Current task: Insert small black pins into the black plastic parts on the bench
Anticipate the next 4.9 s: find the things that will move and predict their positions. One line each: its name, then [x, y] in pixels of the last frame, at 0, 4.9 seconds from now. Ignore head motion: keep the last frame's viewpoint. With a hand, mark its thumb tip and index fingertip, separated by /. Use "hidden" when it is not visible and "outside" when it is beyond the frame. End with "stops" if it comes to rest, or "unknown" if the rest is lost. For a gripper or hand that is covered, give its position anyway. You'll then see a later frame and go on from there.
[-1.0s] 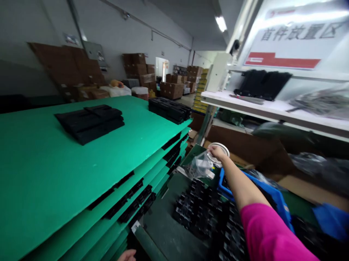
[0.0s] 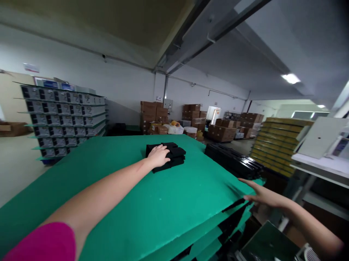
stack of black plastic parts: [170, 152] outside
stack of black plastic parts: [165, 159] [178, 210]
right hand: [237, 190]/[232, 175] outside

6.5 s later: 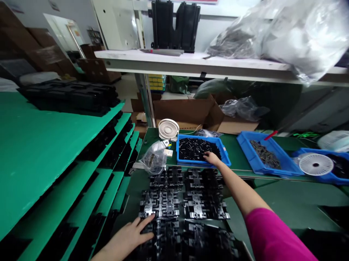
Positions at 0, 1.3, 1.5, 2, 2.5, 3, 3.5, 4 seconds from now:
stack of black plastic parts: [161, 239] [157, 249] stops
handful of small black pins: [207, 154] [149, 230] outside outside outside outside outside outside
left hand: [135, 235]/[153, 236] [144, 222]/[156, 215] [143, 240]/[153, 226] outside outside outside outside outside
right hand: [203, 156]/[203, 154] [151, 227]/[147, 227] outside outside outside outside outside/[173, 251] [177, 251]/[179, 252]

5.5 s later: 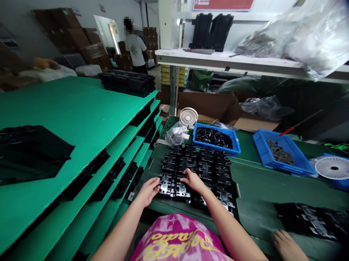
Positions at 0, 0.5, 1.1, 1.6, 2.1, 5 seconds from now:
handful of small black pins: [156, 187] [165, 192] [156, 192] [157, 188] [155, 193] hidden
left hand: [160, 181]/[159, 179] [168, 187]/[169, 186] [160, 187]/[160, 184] [160, 184]/[162, 185] [157, 187]/[157, 186] [155, 183]/[158, 180]
right hand: [182, 179]/[182, 175] [166, 193]/[164, 192] [164, 176]/[162, 173] [162, 187]/[161, 188] [163, 182]/[161, 182] [178, 133]/[179, 135]

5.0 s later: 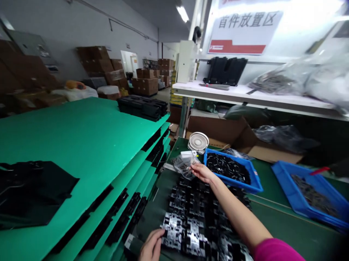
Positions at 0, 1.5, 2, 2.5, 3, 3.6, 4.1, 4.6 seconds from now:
bunch of thin metal springs: [192, 168] hidden hidden outside outside outside outside outside

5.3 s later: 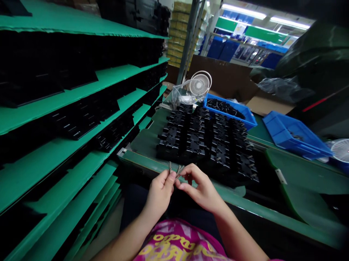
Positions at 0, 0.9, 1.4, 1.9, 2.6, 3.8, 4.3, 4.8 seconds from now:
thin metal spring: hidden hidden [184, 183] [185, 178] [204, 146] [188, 174] [203, 138] [203, 138]
left hand: [175, 173]/[177, 183] [176, 173]/[176, 176] [178, 170]/[177, 172] [180, 173]/[177, 171] [179, 172]/[179, 176] [176, 170]/[179, 178] [176, 174]/[176, 178] [174, 174]/[175, 176]
right hand: [180, 185]/[182, 177] [187, 176]/[187, 176] [191, 184]/[189, 184] [185, 181]/[189, 180] [212, 150]/[207, 146] [195, 174]/[191, 174] [209, 140]/[204, 140] [208, 141]/[204, 140]

